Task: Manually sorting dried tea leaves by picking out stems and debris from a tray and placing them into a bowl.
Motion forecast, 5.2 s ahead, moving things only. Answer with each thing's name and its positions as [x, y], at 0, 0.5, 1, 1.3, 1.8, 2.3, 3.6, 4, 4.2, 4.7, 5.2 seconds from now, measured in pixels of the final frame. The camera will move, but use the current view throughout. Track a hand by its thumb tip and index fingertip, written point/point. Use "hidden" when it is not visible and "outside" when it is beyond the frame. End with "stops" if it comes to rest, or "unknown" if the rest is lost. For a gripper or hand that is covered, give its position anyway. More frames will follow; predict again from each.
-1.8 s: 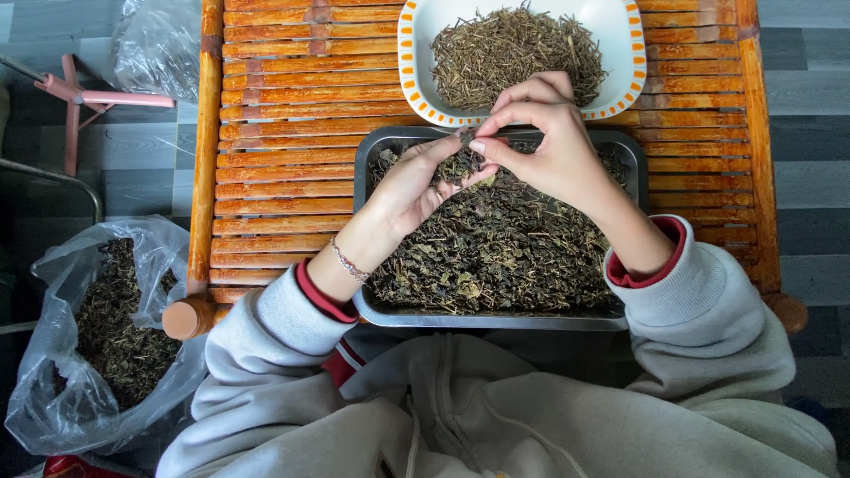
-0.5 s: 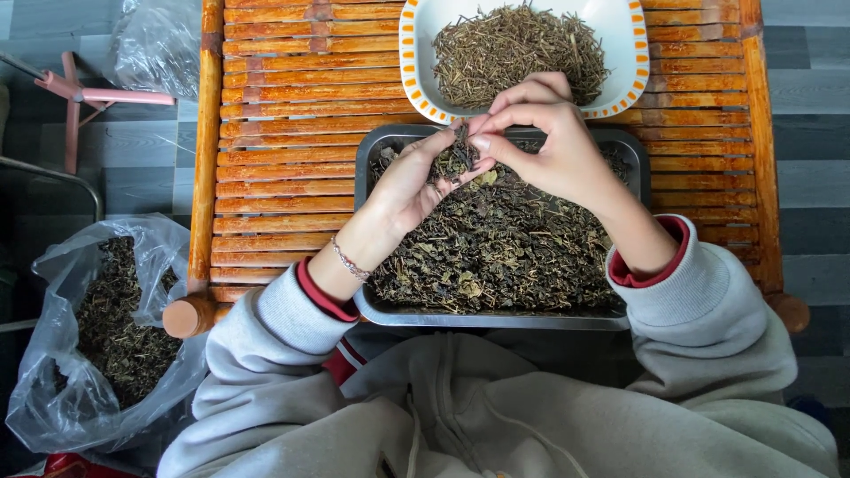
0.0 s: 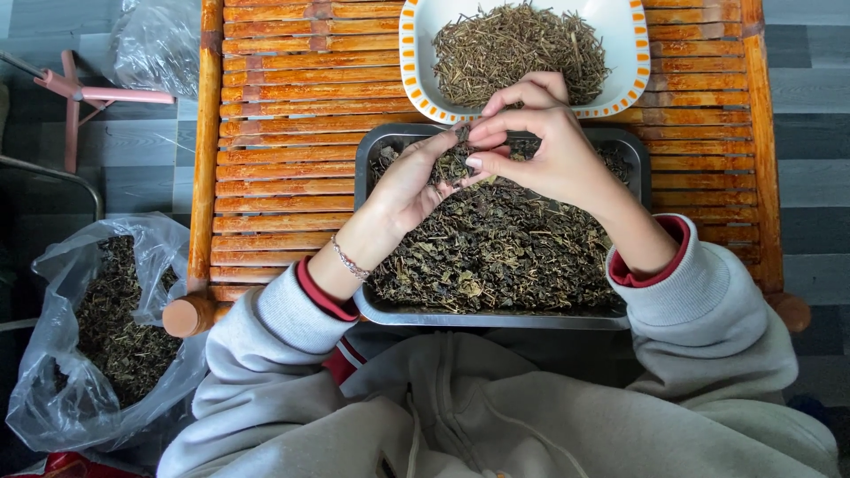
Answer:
handful of dried tea leaves: [454, 162] [455, 160] [456, 161] [454, 160] [454, 160] [456, 160] [447, 161] [457, 176] [457, 175] [451, 179] [466, 168]
left hand: [460, 133]/[479, 119] [462, 134]/[483, 130] [463, 134]/[482, 124] [461, 128]/[484, 122] [462, 124]/[490, 121] [461, 125]/[490, 124] [446, 114]/[488, 112] [449, 122]/[479, 114] [448, 112]/[498, 134] [449, 116]/[489, 138] [453, 118]/[497, 122]
right hand: [470, 164]/[472, 139] [475, 159]/[474, 146] [476, 144]/[480, 135] [488, 130]/[492, 124] [497, 120]/[502, 122] [507, 96]/[507, 100] [474, 161]/[471, 153] [453, 189]/[451, 164] [452, 190]/[451, 163] [456, 165]/[457, 156] [504, 96]/[508, 101]

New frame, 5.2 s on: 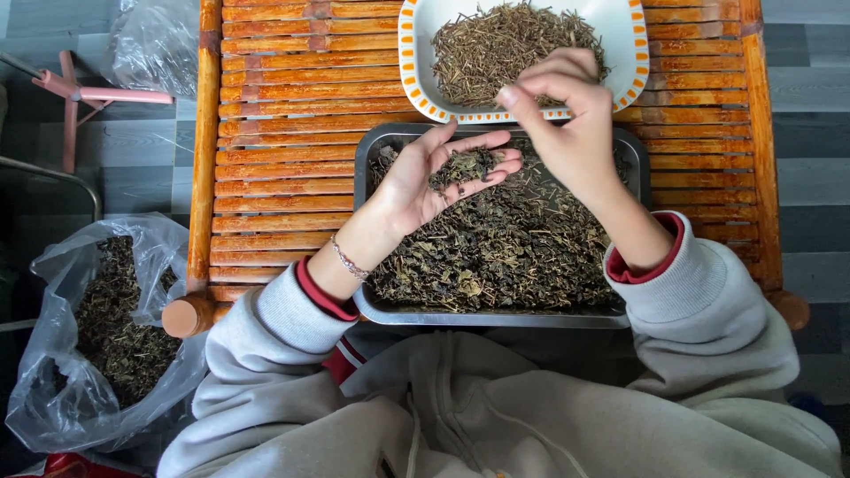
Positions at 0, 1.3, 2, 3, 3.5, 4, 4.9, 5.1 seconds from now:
handful of dried tea leaves: [465, 167] [458, 159] [457, 159] [454, 163] [458, 158] [446, 167] [451, 181] [451, 183]
left hand: [452, 118]/[495, 121] [426, 103]/[487, 131] [403, 114]/[479, 136] [425, 106]/[478, 115] [437, 107]/[495, 118] [434, 106]/[490, 121] [441, 113]/[497, 140] [440, 113]/[481, 150]
right hand: [503, 95]/[507, 100] [439, 188]/[440, 174] [436, 192]/[447, 180] [462, 136]/[473, 133] [520, 70]/[519, 66] [458, 169]/[458, 159] [458, 162]/[455, 155] [456, 169]/[456, 159]

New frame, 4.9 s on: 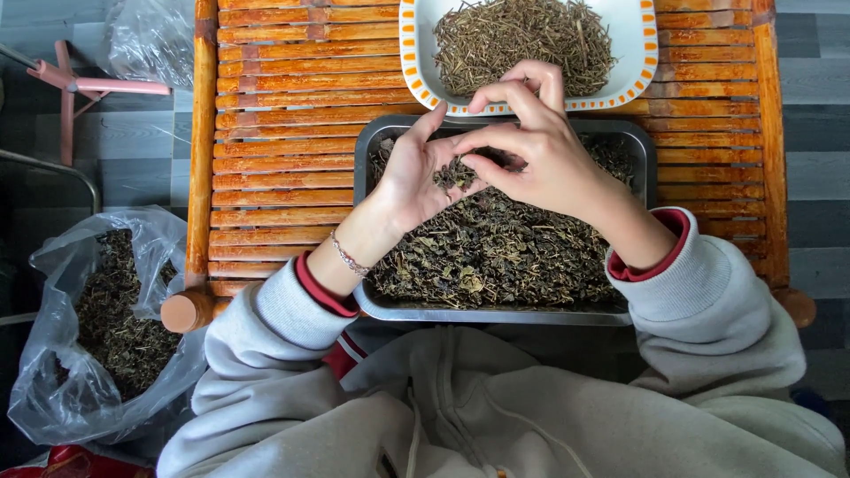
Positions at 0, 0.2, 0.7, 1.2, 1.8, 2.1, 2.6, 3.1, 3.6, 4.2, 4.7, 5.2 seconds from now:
handful of dried tea leaves: [454, 174] [454, 177] [455, 184] [457, 173] [457, 177] [461, 173] [465, 172] [462, 179] [473, 166] [470, 159] stops
left hand: [445, 104]/[502, 133] [444, 104]/[485, 142] [445, 106]/[470, 166] [464, 119]/[482, 132] [453, 110]/[494, 136] [454, 109]/[498, 141] [452, 109]/[498, 142] [453, 109]/[501, 153] [471, 124]/[494, 123] [468, 120]/[502, 122] [477, 125]/[505, 109] [484, 142]/[505, 112]
right hand: [462, 155]/[459, 148] [460, 162]/[460, 152] [471, 166]/[481, 161] [470, 154]/[478, 151] [465, 155]/[469, 151] [466, 148]/[469, 147] [465, 147]/[468, 143] [461, 170]/[468, 161] [480, 131]/[485, 127] [512, 84]/[516, 82] [520, 78]/[513, 71] [517, 83]/[509, 77]

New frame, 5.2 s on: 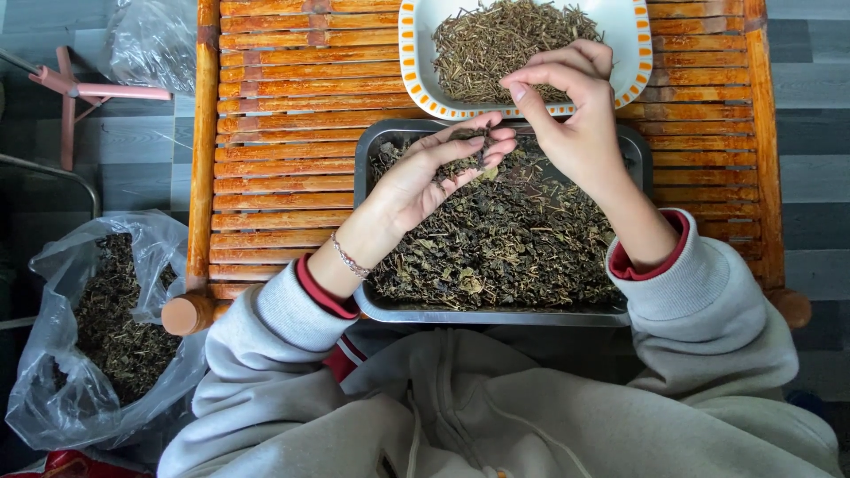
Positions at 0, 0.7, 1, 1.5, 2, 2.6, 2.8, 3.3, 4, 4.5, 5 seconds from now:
handful of dried tea leaves: [462, 158] [461, 159] [457, 162] [459, 163] [457, 167] [457, 172] [457, 172] [460, 179] [460, 184] [459, 183] [471, 175]
left hand: [481, 145]/[501, 116] [458, 126]/[493, 119] [455, 126]/[497, 118] [454, 113]/[493, 120] [475, 143]/[495, 119] [470, 128]/[499, 131] [467, 132]/[483, 134] [470, 143]/[486, 138] [469, 134]/[499, 134] [471, 123]/[504, 127] [485, 136]/[515, 138]
right hand: [513, 87]/[505, 82] [490, 120]/[482, 129] [481, 130]/[475, 147] [485, 124]/[475, 133] [482, 129]/[476, 148] [467, 146]/[474, 148] [466, 153]/[472, 154] [468, 165]/[478, 166] [470, 174]/[482, 172] [474, 164]/[485, 163] [494, 128]/[491, 126]

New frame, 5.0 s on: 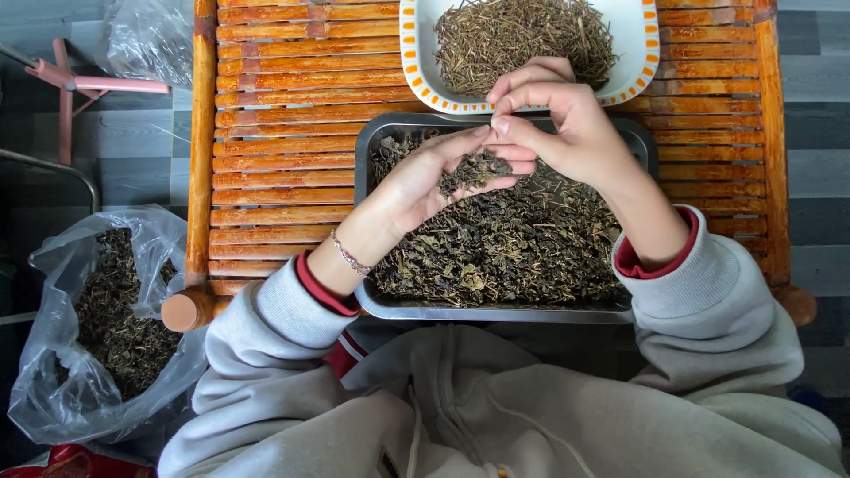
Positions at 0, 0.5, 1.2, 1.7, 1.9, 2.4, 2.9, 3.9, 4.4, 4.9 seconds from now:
handful of dried tea leaves: [474, 170] [473, 172] [474, 170] [474, 162] [474, 159] [465, 157] [460, 156] stops
left hand: [488, 131]/[519, 132] [491, 139]/[513, 135] [489, 128]/[523, 132] [475, 115]/[521, 114] [469, 111]/[519, 108] [467, 117]/[503, 103] [466, 157]/[506, 95] [463, 152]/[498, 102] [459, 146]/[492, 104] [460, 143]/[495, 108]
right hand: [497, 122]/[494, 120] [497, 122]/[494, 117] [515, 80]/[514, 77] [539, 58]/[531, 50] [544, 57]/[527, 74] [495, 121]/[486, 136] [486, 128]/[482, 127] [471, 159]/[476, 139] [473, 164]/[489, 145] [479, 151]/[496, 135]

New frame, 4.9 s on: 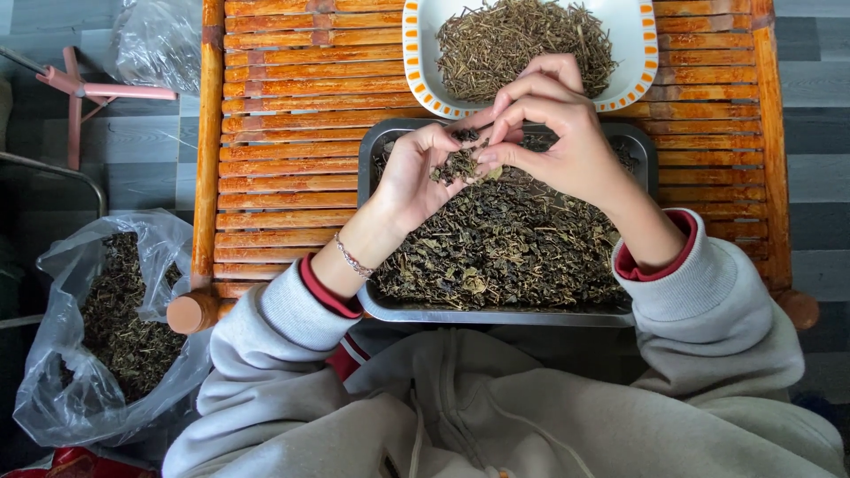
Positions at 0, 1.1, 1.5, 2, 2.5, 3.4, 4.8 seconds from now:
left hand: [460, 147]/[495, 113] [457, 140]/[504, 106] [452, 132]/[501, 107] [449, 132]/[497, 103] [450, 129]/[499, 109] [452, 129]/[504, 109] [440, 103]/[506, 114]
right hand: [479, 155]/[495, 139] [542, 70]/[530, 80] [479, 150]/[477, 142] [470, 167]/[467, 141] [476, 165]/[477, 151] [519, 95]/[511, 115] [482, 156]/[468, 162]

